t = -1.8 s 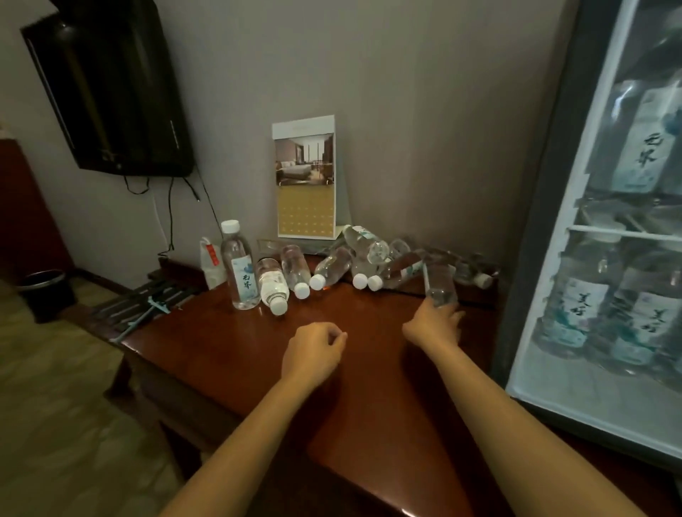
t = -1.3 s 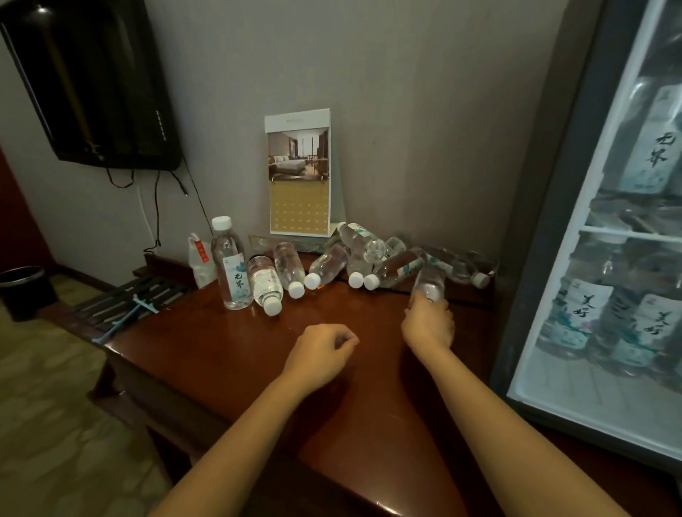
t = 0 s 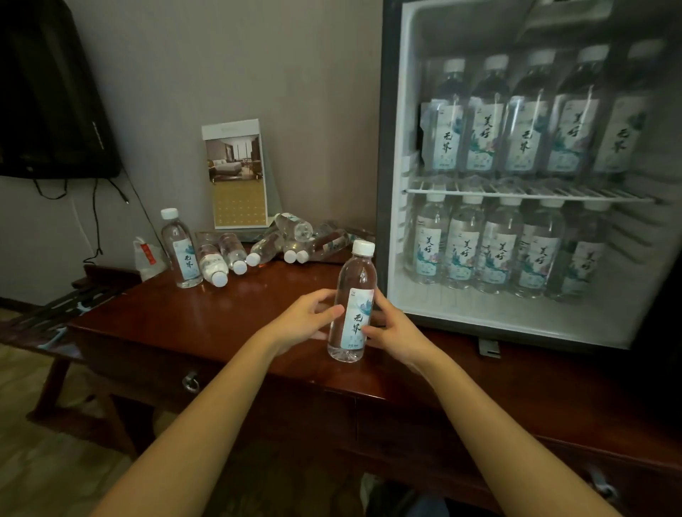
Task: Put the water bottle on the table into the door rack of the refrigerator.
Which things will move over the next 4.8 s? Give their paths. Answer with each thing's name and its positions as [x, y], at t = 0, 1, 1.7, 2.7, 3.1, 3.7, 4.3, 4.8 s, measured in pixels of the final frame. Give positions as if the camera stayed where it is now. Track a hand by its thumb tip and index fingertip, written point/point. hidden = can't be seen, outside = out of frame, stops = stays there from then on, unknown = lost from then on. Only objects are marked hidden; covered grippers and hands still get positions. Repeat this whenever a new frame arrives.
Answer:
clear water bottle with white cap: [353, 303] outside hidden hidden hidden hidden hidden hidden
left hand: [345, 307]/[350, 293] outside unknown
right hand: [359, 330]/[360, 279] outside unknown

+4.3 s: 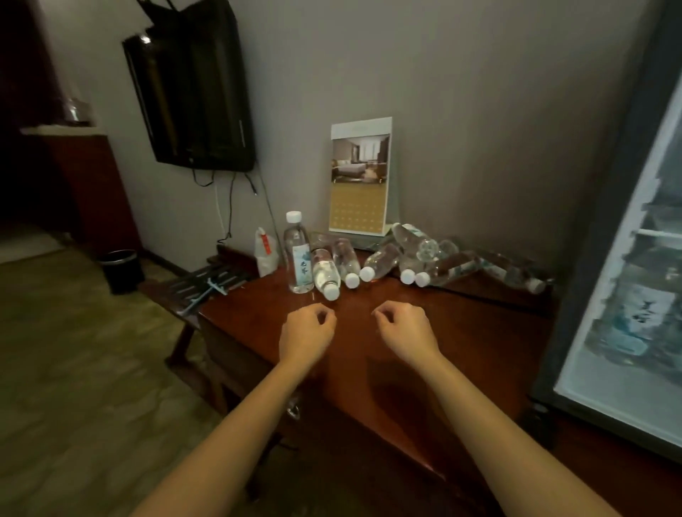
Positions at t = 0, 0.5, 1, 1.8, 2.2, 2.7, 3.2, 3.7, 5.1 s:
clear water bottle with white cap: [298, 254] [298, 254] [297, 253] [285, 273] [303, 300] [480, 324] hidden hidden hidden
left hand: [329, 309]/[332, 317] [311, 285]/[276, 271] [308, 269]/[288, 258] [299, 289]/[285, 273] [311, 314]/[309, 302] [460, 325]/[483, 325] unknown
right hand: [377, 311]/[370, 313] [323, 303]/[330, 268] [319, 317]/[332, 272] [319, 309]/[329, 271] [320, 332]/[326, 287] [474, 363]/[481, 305] unknown

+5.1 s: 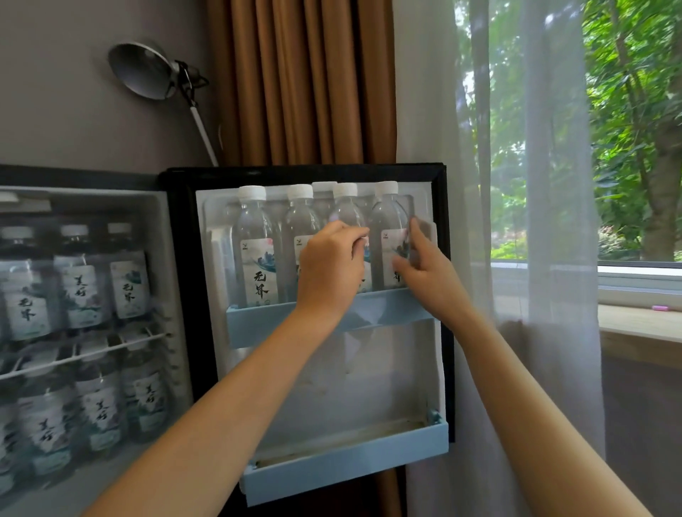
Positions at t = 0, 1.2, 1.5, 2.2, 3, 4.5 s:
left hand: [361, 234]/[366, 225] outside unknown
right hand: [391, 255]/[411, 211] outside outside unknown

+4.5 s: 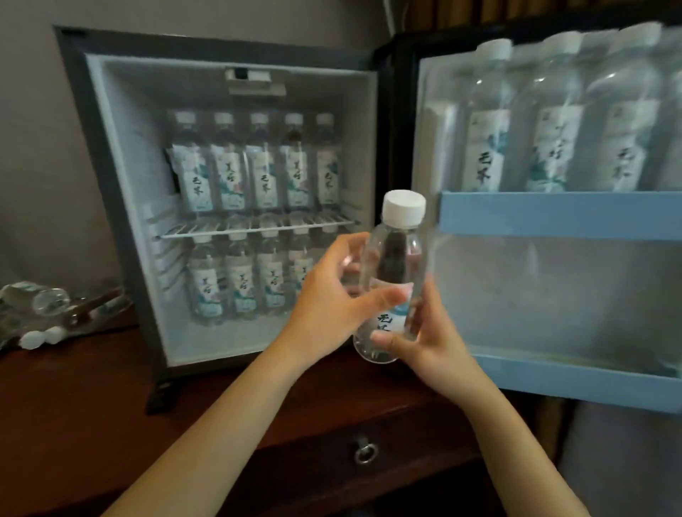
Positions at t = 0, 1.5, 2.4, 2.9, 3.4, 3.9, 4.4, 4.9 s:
clear water bottle with white cap: [389, 279] [466, 298] stops
left hand: [408, 293]/[383, 240] [496, 287]/[454, 255] [199, 337]/[202, 341] outside outside outside outside outside
right hand: [366, 330]/[386, 258] [475, 319]/[473, 279] [265, 329]/[261, 329] [58, 392]/[51, 390] outside outside outside outside

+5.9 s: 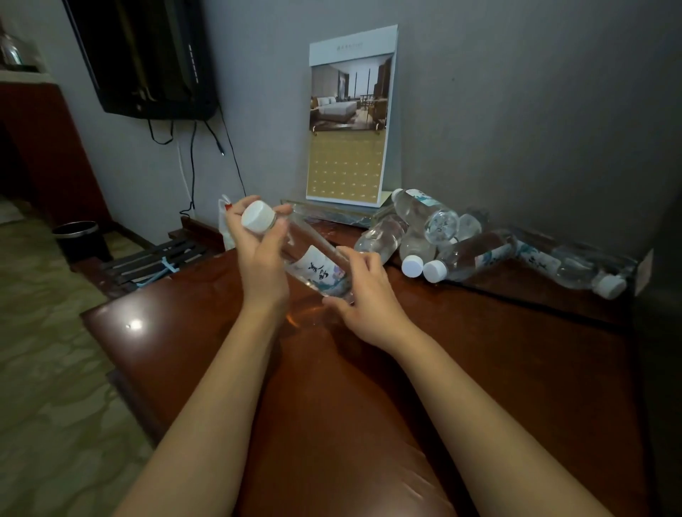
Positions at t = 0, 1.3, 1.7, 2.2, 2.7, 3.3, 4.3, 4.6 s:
clear water bottle with white cap: [302, 254] [398, 322] outside hidden hidden hidden hidden hidden
left hand: [282, 220]/[266, 200] [435, 387]/[402, 324] unknown
right hand: [322, 296]/[335, 242] [380, 402]/[400, 324] outside unknown

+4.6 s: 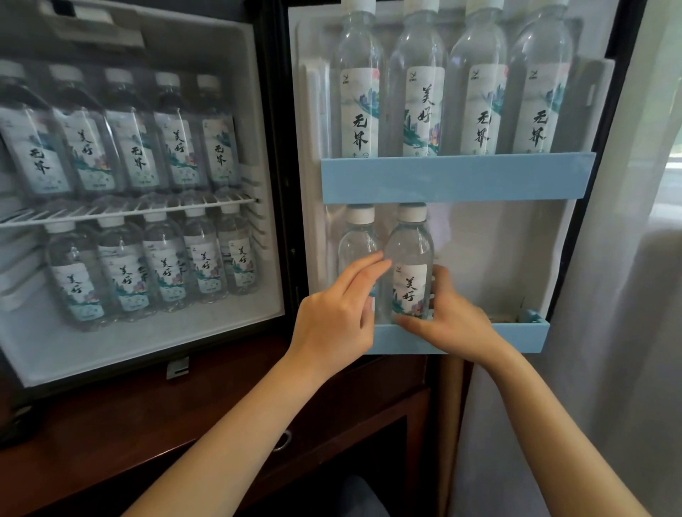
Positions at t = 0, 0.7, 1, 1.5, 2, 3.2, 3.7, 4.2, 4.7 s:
left hand: [364, 301]/[384, 264] [234, 318]/[246, 305] [122, 356]/[139, 346] outside outside outside outside outside outside
right hand: [390, 315]/[417, 267] [340, 290]/[335, 289] [197, 329]/[193, 327] outside outside outside outside outside outside

